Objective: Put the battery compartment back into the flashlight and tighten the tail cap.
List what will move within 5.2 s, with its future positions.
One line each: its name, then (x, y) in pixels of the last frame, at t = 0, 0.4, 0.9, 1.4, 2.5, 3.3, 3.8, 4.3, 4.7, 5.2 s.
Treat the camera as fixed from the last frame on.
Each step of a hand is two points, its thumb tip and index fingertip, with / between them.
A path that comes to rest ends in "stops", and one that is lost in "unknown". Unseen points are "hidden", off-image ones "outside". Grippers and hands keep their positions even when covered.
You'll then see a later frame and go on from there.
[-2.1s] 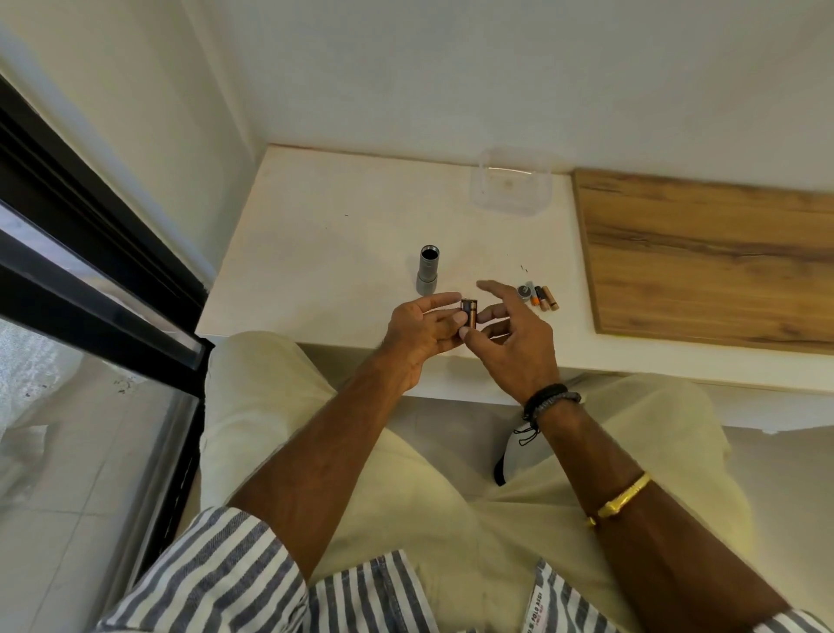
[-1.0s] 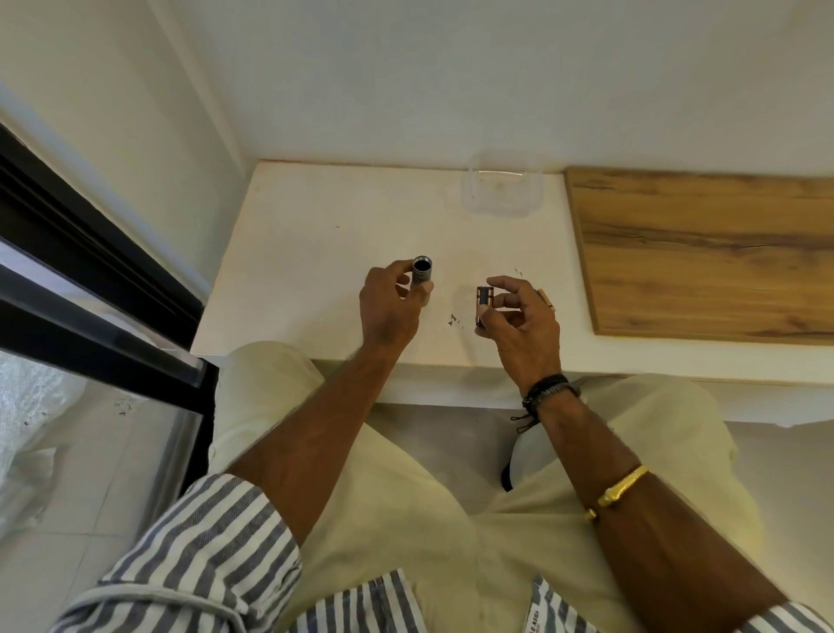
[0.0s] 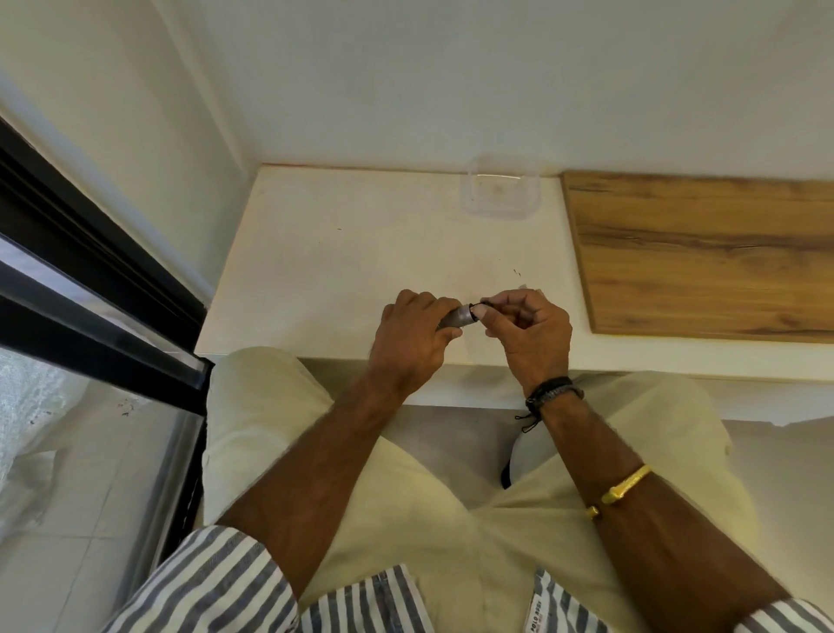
silver flashlight tail cap: (516, 295) (516, 295) (517, 297) (515, 293) (474, 315) stops
right hand: (481, 308)/(492, 303) (488, 298)/(480, 304) (517, 304)/(522, 285) (507, 296)/(516, 286) (474, 321)/(475, 299) (475, 311)/(478, 318) (474, 327)/(471, 304) (470, 315)/(475, 302) (478, 310)/(481, 322) (474, 326)/(473, 307)

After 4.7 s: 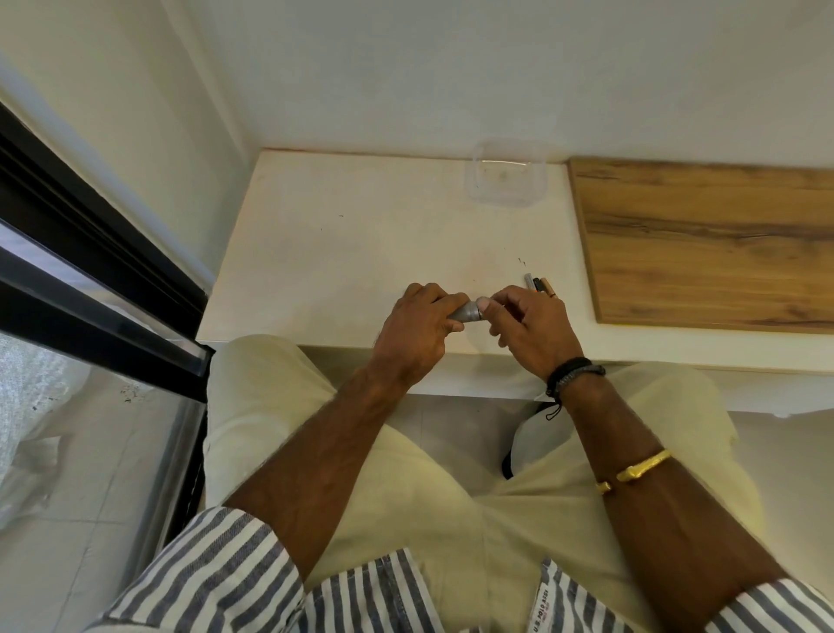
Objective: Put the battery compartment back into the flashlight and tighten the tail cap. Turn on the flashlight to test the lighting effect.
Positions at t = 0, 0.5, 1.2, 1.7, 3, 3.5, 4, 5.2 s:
silver flashlight body: (455, 313) (453, 311) (454, 310) (455, 312) (457, 310) (484, 309) (503, 309) (509, 305)
silver flashlight tail cap: (481, 309) (480, 306) (483, 306) (484, 309) (483, 303) (518, 283) (546, 298) (553, 298)
left hand: (455, 318)/(463, 296) (450, 314)/(458, 296) (455, 313)/(462, 293) (455, 315)/(463, 296) (458, 310)/(461, 299) (455, 288)/(448, 279) (372, 265)/(426, 278) (374, 263)/(431, 277)
right hand: (484, 297)/(487, 310) (480, 314)/(479, 294) (481, 315)/(479, 292) (483, 300)/(480, 300) (480, 300)/(488, 295) (511, 283)/(498, 283) (543, 289)/(533, 289) (548, 293)/(538, 290)

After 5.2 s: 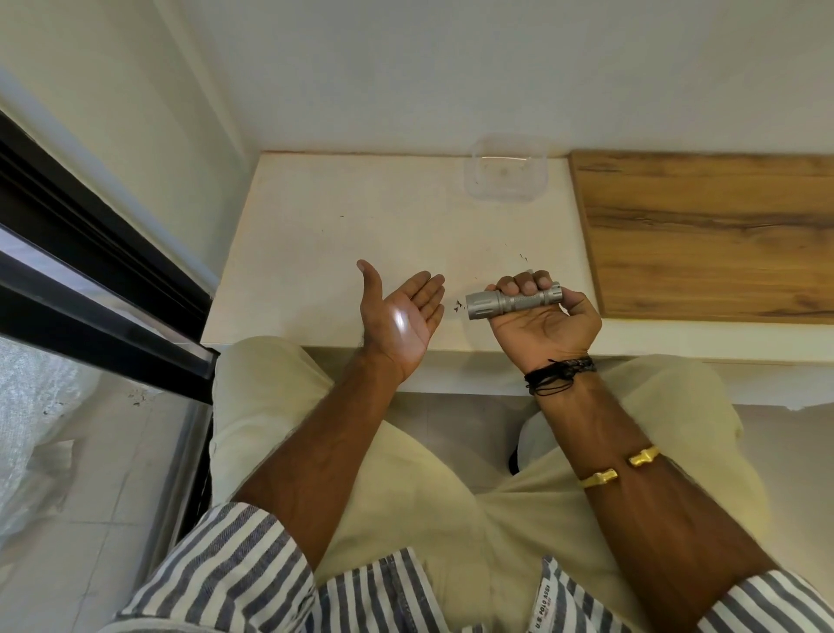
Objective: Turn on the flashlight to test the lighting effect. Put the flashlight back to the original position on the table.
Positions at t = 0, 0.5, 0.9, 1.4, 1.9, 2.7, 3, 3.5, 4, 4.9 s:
silver flashlight body: (511, 301) (510, 301) (511, 298) (527, 261) (528, 268) (546, 283) (544, 290) (532, 295) (495, 288) (429, 197)
silver flashlight tail cap: (555, 294) (555, 293) (554, 287) (547, 261) (562, 261) (591, 276) (589, 279) (578, 282) (514, 266) (432, 179)
left hand: (375, 262)/(433, 275) (374, 262)/(435, 276) (373, 261)/(435, 274) (355, 263)/(408, 269) (349, 265)/(401, 269) (367, 263)/(424, 278) (373, 263)/(431, 281) (390, 262)/(432, 279) (476, 314)/(466, 287) (431, 217)/(428, 198)
right hand: (550, 288)/(540, 285) (550, 287)/(541, 285) (561, 275)/(539, 277) (512, 265)/(526, 255) (521, 257)/(538, 249) (581, 254)/(565, 252) (585, 271)/(560, 259) (572, 275)/(553, 271) (491, 278)/(495, 263) (431, 201)/(434, 181)

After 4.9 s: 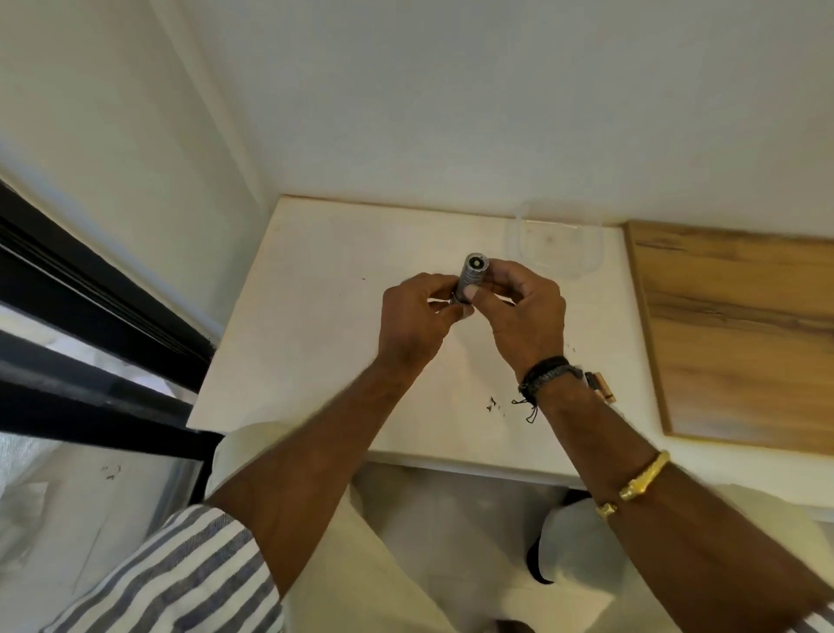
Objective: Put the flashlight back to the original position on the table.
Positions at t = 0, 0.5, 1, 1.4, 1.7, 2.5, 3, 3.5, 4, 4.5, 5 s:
silver flashlight body: (469, 281) (451, 222) (451, 200) stops
silver flashlight tail cap: (476, 264) (454, 203) (454, 181) (454, 170) stops
silver and orange battery: hidden hidden hidden hidden hidden (591, 383) (577, 391) (565, 399) (566, 324) (552, 236) (548, 251)
black and copper batteries: (599, 385) (599, 385) (599, 385) (599, 385) (599, 385) (599, 385) (597, 385) (586, 387) (576, 310) (555, 221) (551, 239)
left hand: (470, 304)/(467, 280) (452, 242)/(451, 226) (455, 219)/(451, 203) (454, 209)/(451, 193) (449, 206)/(432, 196) (563, 360)/(556, 339) (566, 381)/(581, 371) (554, 384)/(562, 380) (556, 315)/(552, 314) (544, 231)/(540, 225) (533, 233)/(536, 228)
right hand: (472, 289)/(477, 264) (451, 225)/(456, 205) (451, 202)/(459, 184) (450, 195)/(459, 176) (469, 199)/(481, 182) (606, 351)/(609, 340) (588, 389)/(602, 377) (582, 391)/(589, 386) (585, 311)/(583, 309) (566, 221)/(560, 218) (567, 229)/(560, 218)

